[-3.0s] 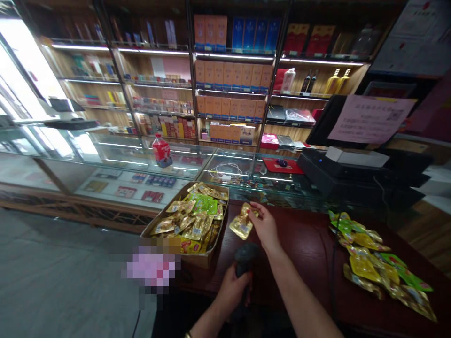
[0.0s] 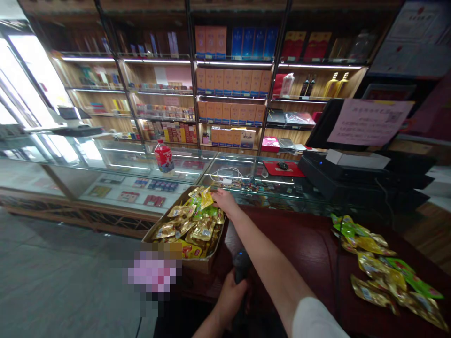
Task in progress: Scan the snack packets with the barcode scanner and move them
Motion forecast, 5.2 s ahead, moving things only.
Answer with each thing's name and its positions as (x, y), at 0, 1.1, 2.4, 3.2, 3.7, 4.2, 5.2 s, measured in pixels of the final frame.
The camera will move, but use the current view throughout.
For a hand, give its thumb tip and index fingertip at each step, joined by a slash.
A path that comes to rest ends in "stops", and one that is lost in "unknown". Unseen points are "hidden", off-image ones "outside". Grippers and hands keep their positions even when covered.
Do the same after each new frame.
gold snack packet: hidden (286, 238) (274, 242) (270, 245) (230, 209) hidden hidden
green snack packet: (346, 228) (346, 228) (346, 228) (346, 228) (346, 228) (346, 228) (283, 245)
right hand: (210, 194)/(210, 190) (285, 252)/(284, 250) (280, 240)/(277, 238) (276, 246)/(272, 241) (233, 207)/(234, 202) (257, 209)/(258, 204) (282, 244)/(290, 236)

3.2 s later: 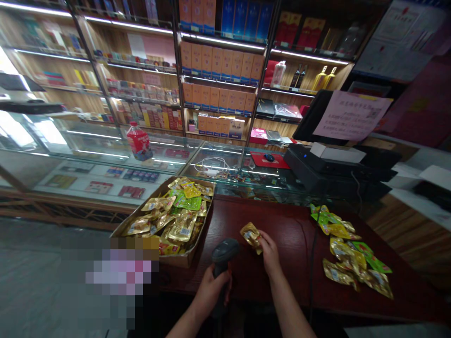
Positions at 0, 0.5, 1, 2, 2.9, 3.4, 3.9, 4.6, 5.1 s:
gold snack packet: (252, 236) (211, 202) hidden hidden hidden hidden hidden hidden hidden
green snack packet: (322, 217) (322, 217) (322, 217) (265, 236) (256, 233) (253, 236) (217, 201) (206, 190) (206, 190)
yellow snack packet: hidden hidden hidden (327, 230) (327, 230) (327, 230) (327, 230) (324, 230) (266, 229)
right hand: (258, 237)/(254, 232) (215, 199)/(217, 194) (241, 201)/(242, 196) (263, 234)/(271, 226) (259, 238)/(263, 224) (256, 241)/(257, 227) (218, 200)/(222, 191) (303, 222)/(320, 223) (265, 235)/(268, 224)

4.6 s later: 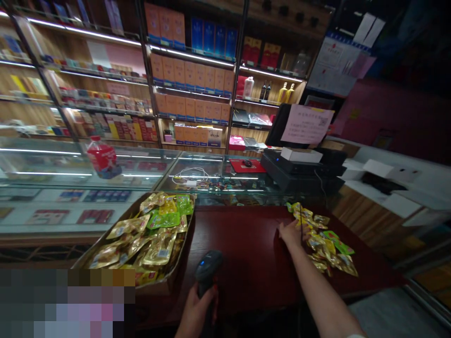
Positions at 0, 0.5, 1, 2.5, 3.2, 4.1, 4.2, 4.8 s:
yellow snack packet: (300, 226) (249, 235) (249, 232) (167, 215) stops
yellow snack packet: hidden (297, 213) (297, 213) (296, 217) (250, 228) (239, 228) (240, 228) (166, 209)
right hand: (282, 223)/(296, 221) (249, 242)/(251, 230) (256, 241)/(251, 233) (280, 217)/(291, 215) (251, 235)/(257, 229) (244, 241)/(245, 230) (242, 239)/(242, 227) (176, 207)/(176, 201)

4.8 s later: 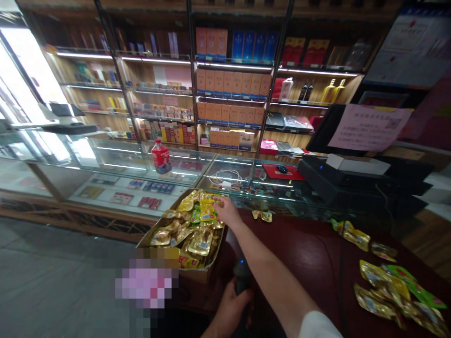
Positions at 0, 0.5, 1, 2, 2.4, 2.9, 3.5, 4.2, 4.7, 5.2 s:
black barcode scanner: (242, 275) (246, 269) (246, 271) (245, 273) (245, 273) (243, 273) (244, 274) (247, 274) (249, 279) (250, 280)
gold snack packet: (262, 216) (259, 226) (271, 244) (268, 250) (269, 253) (267, 255) (274, 263) (277, 259) stops
left hand: (255, 286)/(252, 284) (254, 286)/(248, 285) (255, 287)/(248, 290) (255, 289)/(251, 290) (255, 290)/(251, 290) (253, 290)/(250, 294) (254, 293)/(250, 291) (256, 293)/(251, 292) (258, 298)/(254, 298) (261, 299)/(256, 295)
right hand: (216, 202)/(215, 197) (262, 229)/(261, 224) (276, 250)/(279, 230) (279, 259)/(270, 230) (282, 262)/(267, 233) (279, 262)/(261, 233) (283, 269)/(272, 235) (273, 262)/(290, 247) (276, 263)/(290, 247) (281, 262)/(278, 254)

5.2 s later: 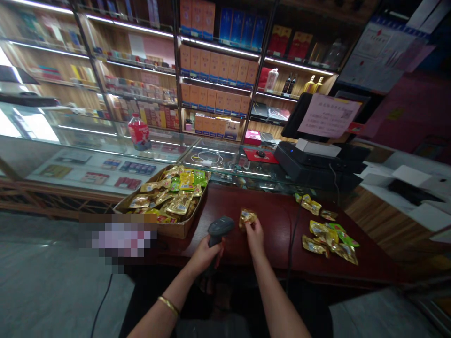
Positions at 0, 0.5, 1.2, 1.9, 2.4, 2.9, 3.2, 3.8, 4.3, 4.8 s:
black barcode scanner: (219, 232) (220, 232) (220, 232) (219, 233) (216, 232) (206, 226) (208, 223) (209, 224) (212, 225) (204, 230)
gold snack packet: (247, 219) (247, 219) (247, 221) (246, 218) (244, 221) (197, 191) hidden hidden hidden hidden
gold snack packet: (315, 246) (315, 246) (315, 246) (315, 246) (315, 246) (315, 246) (315, 246) (304, 219) (237, 214) (218, 198)
left hand: (226, 244)/(223, 243) (226, 244)/(223, 244) (226, 245)/(224, 245) (227, 243)/(223, 244) (223, 247)/(219, 249) (211, 237)/(209, 237) (214, 235)/(210, 236) (215, 236)/(211, 237) (217, 239)/(213, 241) (212, 239)/(208, 241)
right hand: (247, 222)/(246, 217) (246, 222)/(245, 218) (246, 222)/(245, 219) (246, 222)/(245, 218) (245, 223)/(246, 218) (197, 183)/(200, 180) (249, 200)/(253, 196) (305, 225)/(310, 215) (240, 221)/(242, 204) (217, 204)/(223, 189)

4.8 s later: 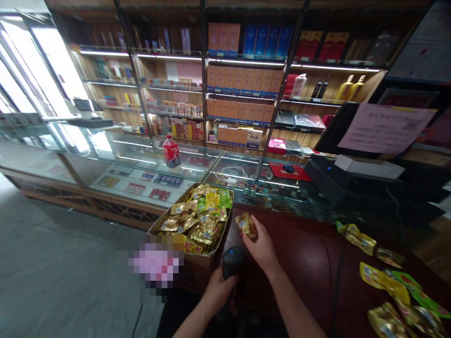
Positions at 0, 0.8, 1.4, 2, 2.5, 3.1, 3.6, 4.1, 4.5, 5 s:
black barcode scanner: (232, 261) (235, 256) (238, 262) (246, 272) (232, 267) (231, 263) (227, 265) (226, 270) (228, 261) (232, 264)
gold snack packet: (387, 322) (387, 322) (285, 257) (271, 243) (249, 229) (251, 235) (204, 217) (190, 217) hidden hidden
yellow snack packet: (381, 280) (381, 280) (381, 280) (381, 280) (381, 280) (381, 280) (381, 280) (381, 280) (381, 280) (289, 247)
left hand: (241, 275)/(236, 275) (242, 270)/(237, 271) (244, 280)/(238, 280) (250, 293)/(247, 290) (238, 285)/(234, 283) (237, 286)/(234, 283) (234, 280)/(231, 282) (237, 277)/(232, 280) (237, 272)/(231, 280) (240, 278)/(235, 281)
right hand: (246, 234)/(252, 216) (325, 258)/(347, 265) (284, 254)/(291, 244) (275, 240)/(279, 237) (251, 225)/(253, 217) (256, 232)/(256, 224) (204, 214)/(205, 203) (193, 218)/(193, 209) (323, 238)/(341, 241) (284, 253)/(281, 238)

